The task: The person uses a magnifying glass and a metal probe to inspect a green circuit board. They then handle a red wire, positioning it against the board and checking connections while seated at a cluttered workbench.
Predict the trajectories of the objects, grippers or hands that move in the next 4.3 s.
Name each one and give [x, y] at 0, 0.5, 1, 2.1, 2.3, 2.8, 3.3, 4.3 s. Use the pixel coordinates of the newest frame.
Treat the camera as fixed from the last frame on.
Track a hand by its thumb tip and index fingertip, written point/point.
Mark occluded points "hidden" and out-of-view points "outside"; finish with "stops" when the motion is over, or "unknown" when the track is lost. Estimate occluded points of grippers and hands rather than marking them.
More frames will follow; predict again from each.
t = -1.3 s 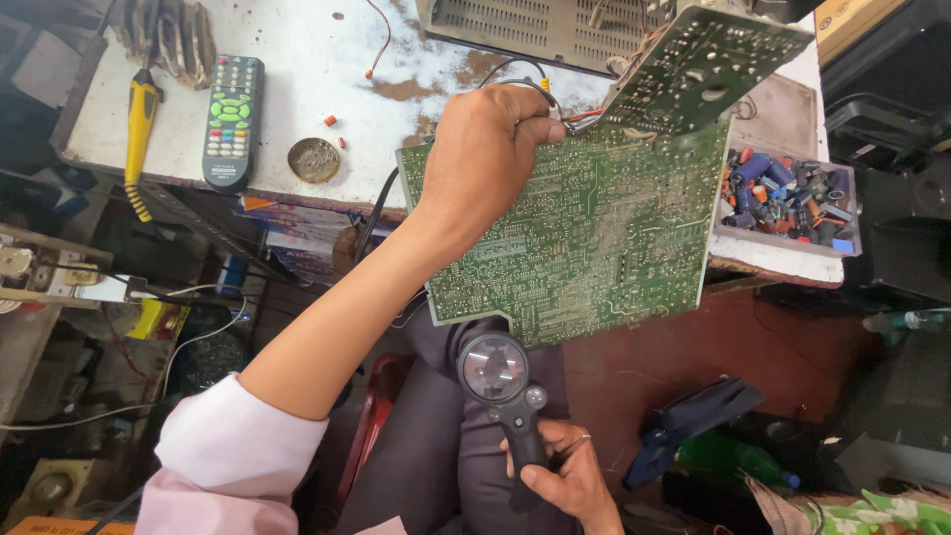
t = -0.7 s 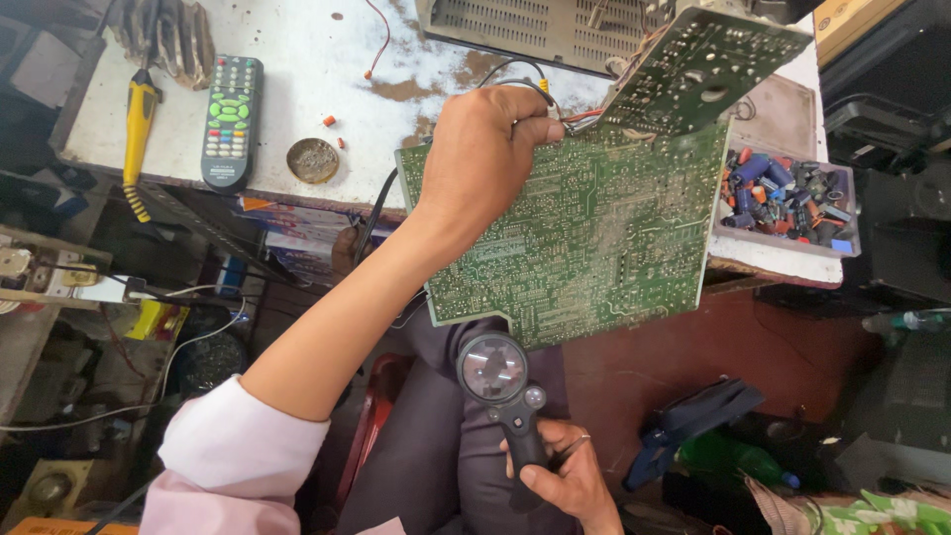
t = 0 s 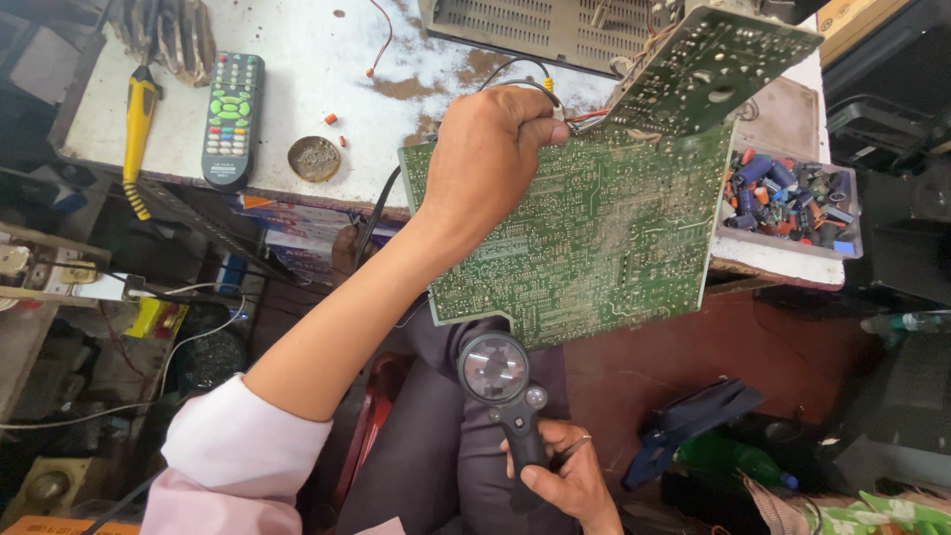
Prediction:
black magnifying glass: [507, 397] [506, 394] [504, 393] [480, 402] [418, 331] [301, 39] [306, 18] [306, 18]
metal tweezers: [566, 449] [565, 448] [562, 448] hidden hidden [489, 413] [524, 463] [512, 460]
left hand: [556, 122]/[552, 117] [559, 120]/[549, 117] [560, 119]/[551, 112] [309, 186]/[326, 206] [349, 353]/[377, 343] [298, 36]/[313, 68] [325, 100]/[334, 92] outside
right hand: [527, 474]/[510, 450] [527, 471]/[510, 446] [523, 468]/[509, 444] [506, 476]/[483, 447] [432, 421]/[415, 387] [448, 391]/[424, 417] [501, 451]/[490, 477] [484, 453]/[477, 472]

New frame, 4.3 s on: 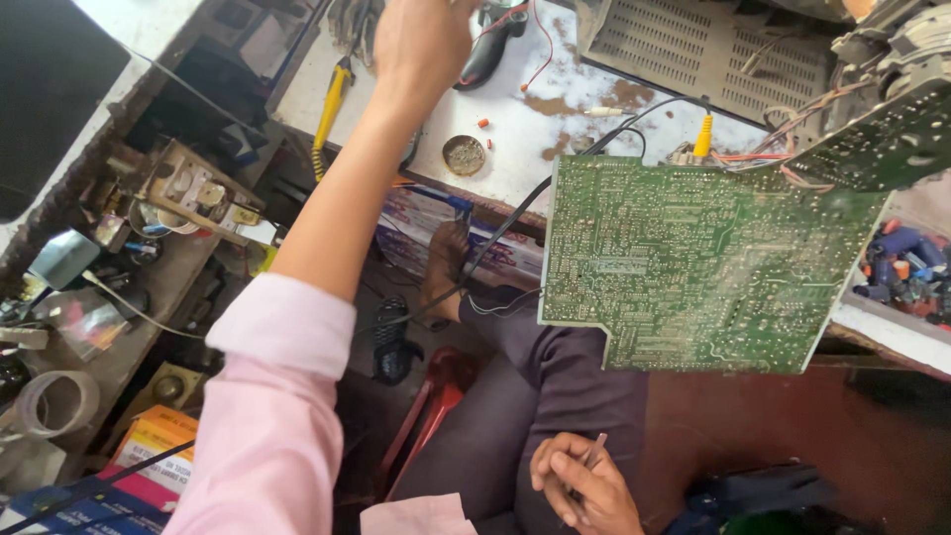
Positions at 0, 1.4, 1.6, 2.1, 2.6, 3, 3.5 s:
black magnifying glass: [493, 33] [607, 241] [675, 244] [701, 267] [695, 256] stops
metal tweezers: [585, 468] [688, 449] [781, 369] [769, 295] [734, 256] [733, 247] [730, 249]
thin red wire: [499, 21] [473, 77] stops
left hand: [463, 5]/[456, 6] [594, 310]/[590, 280] [650, 316]/[636, 276] [675, 334]/[662, 291] [672, 325]/[662, 286] stops
right hand: [560, 454]/[548, 469] [787, 408]/[695, 392] [842, 380]/[781, 355] [742, 266]/[764, 262] [721, 235]/[736, 236] [716, 230]/[740, 211] [716, 232]/[743, 208]

